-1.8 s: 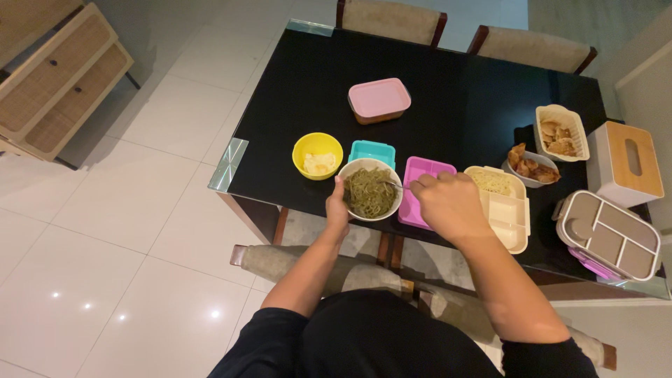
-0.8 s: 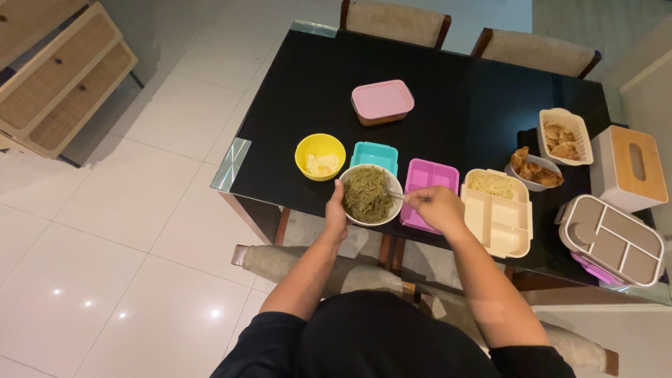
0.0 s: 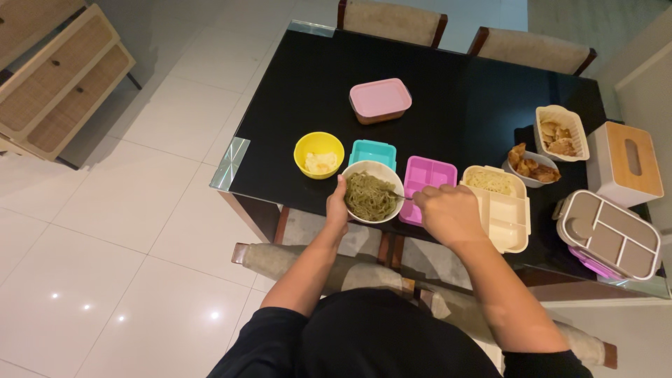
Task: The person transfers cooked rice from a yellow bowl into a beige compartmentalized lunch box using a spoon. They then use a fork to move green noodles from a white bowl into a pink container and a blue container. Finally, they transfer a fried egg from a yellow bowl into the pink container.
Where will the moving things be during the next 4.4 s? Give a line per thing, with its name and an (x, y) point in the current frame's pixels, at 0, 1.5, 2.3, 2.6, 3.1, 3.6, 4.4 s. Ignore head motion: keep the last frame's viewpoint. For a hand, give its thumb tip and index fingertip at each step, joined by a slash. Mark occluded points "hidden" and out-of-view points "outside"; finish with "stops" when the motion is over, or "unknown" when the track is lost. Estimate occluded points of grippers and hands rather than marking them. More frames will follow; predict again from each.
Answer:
white bowl: (372, 192) (379, 194) (382, 199) (379, 201) (378, 201) (387, 209) (396, 204)
metal fork: (402, 196) (432, 179) (415, 204) (407, 206) (422, 183) (446, 178) (483, 151)
green noodles: (370, 196) (383, 189) (380, 202) (375, 203) (380, 194) (396, 192) (419, 175)
left hand: (341, 177)/(358, 184) (349, 179)/(364, 184) (351, 182)/(369, 191) (350, 184)/(366, 194) (349, 185)/(364, 192) (358, 191)/(373, 197) (369, 188)/(382, 194)
right hand: (427, 206)/(421, 203) (446, 185)/(449, 183) (430, 210)/(435, 217) (420, 213)/(418, 211) (436, 192)/(434, 190) (459, 189)/(456, 187) (501, 166)/(499, 166)

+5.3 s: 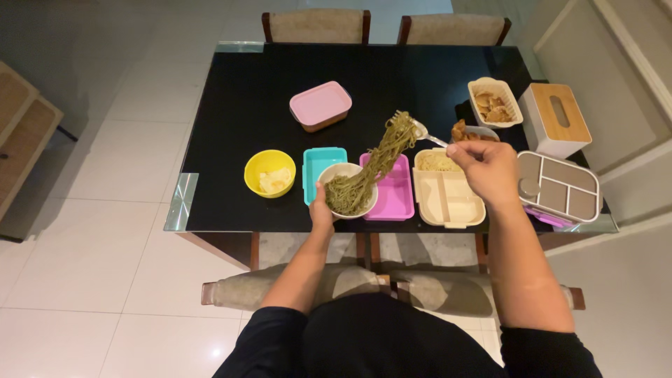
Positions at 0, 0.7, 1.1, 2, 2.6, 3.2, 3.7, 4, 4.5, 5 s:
white bowl: (348, 191) (351, 182) (350, 185) (347, 186) (346, 190) (359, 195) (360, 194) (362, 195) (356, 194) (366, 196)
metal fork: (433, 139) (417, 193) (412, 202) (416, 172) (407, 203) (387, 208) (388, 207) (393, 208) (410, 206) (391, 206)
green noodles: (369, 173) (358, 186) (354, 190) (351, 191) (350, 193) (363, 198) (365, 196) (369, 198) (361, 197) (371, 200)
left hand: (317, 183)/(331, 184) (321, 173)/(335, 177) (320, 176)/(334, 181) (318, 178)/(331, 183) (317, 185)/(332, 188) (338, 190)/(339, 192) (338, 187)/(340, 196) (343, 189)/(341, 194) (333, 190)/(342, 200) (348, 193)/(345, 193)
right hand: (451, 149)/(454, 149) (430, 200)/(434, 201) (429, 210)/(425, 209) (435, 174)/(434, 174) (419, 209)/(421, 211) (394, 230)/(389, 212) (395, 228)/(391, 210) (398, 233)/(395, 215) (416, 222)/(415, 213) (397, 234)/(392, 211)

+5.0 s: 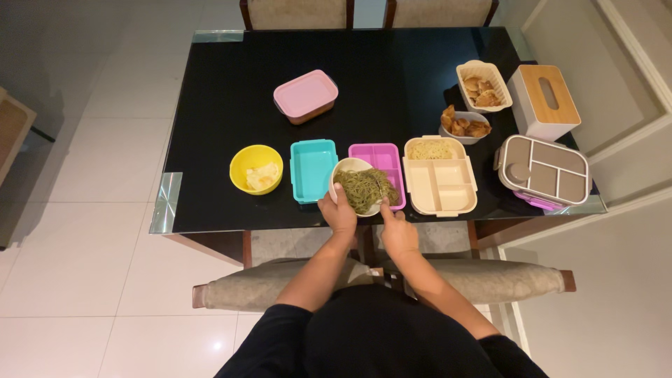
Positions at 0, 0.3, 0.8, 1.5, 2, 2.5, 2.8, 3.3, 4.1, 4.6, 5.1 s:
white bowl: (357, 187) (355, 187) (349, 186) (358, 185) (358, 188) (356, 189) (347, 179) (341, 175) (336, 184) (334, 172) (337, 175)
metal fork: (382, 195) (383, 196) (386, 192) (391, 184) (388, 193) (397, 195) (398, 201) (399, 197) (391, 193) stops
green noodles: (362, 190) (362, 189) (353, 190) (361, 187) (362, 192) (360, 192) (350, 181) (346, 179) (341, 188) (339, 176) (343, 179)
left hand: (338, 185)/(336, 185) (337, 183)/(335, 185) (327, 182)/(335, 184) (334, 177)/(343, 188) (336, 180)/(341, 187) (337, 181)/(339, 189) (328, 179)/(331, 183) (320, 170)/(327, 181) (310, 175)/(319, 178) (310, 162)/(316, 175) (311, 166)/(323, 173)
right hand: (390, 223)/(384, 200) (390, 217)/(383, 200) (394, 220)/(388, 199) (396, 206)/(392, 188) (399, 216)/(389, 197) (402, 216)/(398, 201) (401, 214)/(400, 201) (408, 211)/(406, 201) (400, 200)/(396, 193) (415, 195)/(406, 193) (398, 199)/(396, 190)

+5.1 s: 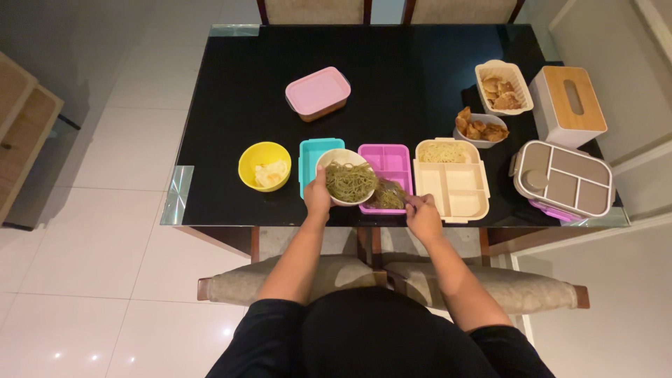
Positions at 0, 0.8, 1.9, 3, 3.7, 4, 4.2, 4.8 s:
white bowl: (345, 177) (338, 177) (326, 169) (356, 184) (351, 181) (336, 177) stops
metal fork: (401, 196) (409, 213) (409, 213) (409, 213) (409, 213) (409, 213) (409, 213) (405, 202)
green noodles: (351, 182) (344, 180) (334, 171) (359, 182) (354, 181) (339, 178) stops
left hand: (319, 167)/(331, 174) (320, 164)/(322, 179) (296, 168)/(314, 169) (328, 177)/(337, 178) (322, 178)/(338, 178) (307, 176)/(322, 175) stops
right hand: (407, 204)/(406, 195) (370, 192)/(367, 180) (382, 187)/(384, 181) (370, 165)/(372, 155) (373, 136)/(379, 126) (396, 132)/(402, 127) (390, 162)/(393, 160) (401, 210)/(413, 192)

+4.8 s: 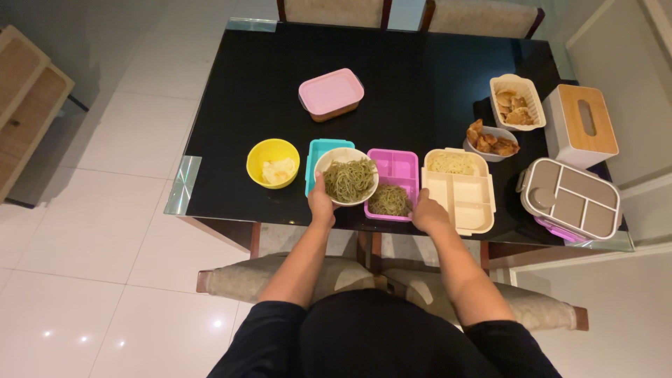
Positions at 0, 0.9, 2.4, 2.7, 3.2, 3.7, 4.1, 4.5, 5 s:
white bowl: (346, 176) (353, 172) (346, 180) (328, 175) (310, 164) (322, 158) (322, 157) (320, 156) (317, 149)
metal fork: (414, 208) (417, 182) (412, 206) stops
green noodles: (350, 180) (357, 175) (349, 184) (331, 178) (313, 167) (328, 159) (328, 167) (327, 172) (322, 164)
left hand: (318, 173)/(332, 173) (325, 166)/(337, 168) (318, 171)/(331, 176) (296, 169)/(309, 170) (292, 156)/(290, 158) (321, 154)/(304, 141) (321, 161)/(306, 141) (319, 159)/(304, 139) (309, 147)/(297, 133)
right hand: (409, 215)/(423, 199) (437, 188)/(430, 184) (421, 141)/(420, 136) (405, 170)/(403, 169) (384, 184)/(381, 176) (353, 176)/(361, 165) (355, 169)/(352, 165) (346, 172)/(340, 161) (329, 172)/(324, 154)

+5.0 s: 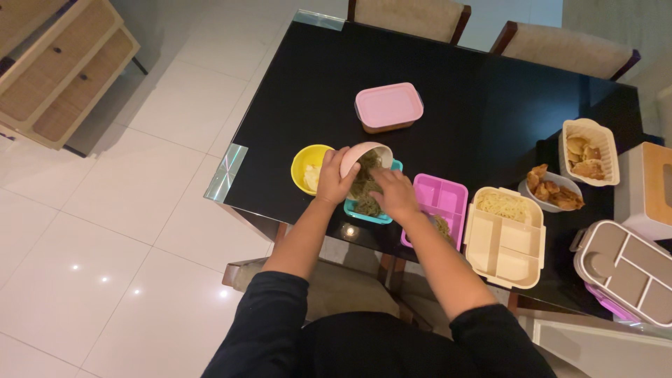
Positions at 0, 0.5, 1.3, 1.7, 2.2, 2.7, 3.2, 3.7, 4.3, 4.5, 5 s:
white bowl: (365, 168) (354, 163) (362, 165) (369, 170) (351, 162) (346, 155) (343, 157) (345, 152) (396, 165) (428, 183) (442, 200)
green noodles: (366, 184) (360, 176) (362, 190) (367, 198) (365, 200) (367, 199) (365, 201) (375, 205) stops
left hand: (358, 165)/(347, 148) (339, 156)/(335, 147) (357, 161)/(347, 145) (365, 169)/(354, 148) (339, 157)/(331, 145) (327, 150)/(326, 144) (321, 151)/(328, 150) (316, 149)/(327, 153) (362, 157)/(376, 158) (404, 171)/(406, 170) (427, 187)/(424, 176)
right hand: (372, 194)/(371, 174) (380, 191)/(378, 183) (368, 187)/(364, 181) (366, 188)/(370, 169) (378, 198)/(377, 189) (386, 193)/(381, 181) (379, 201)/(375, 190) (424, 189)/(425, 178) (451, 198)/(451, 187) (440, 200)/(435, 184) (451, 236)/(434, 215)

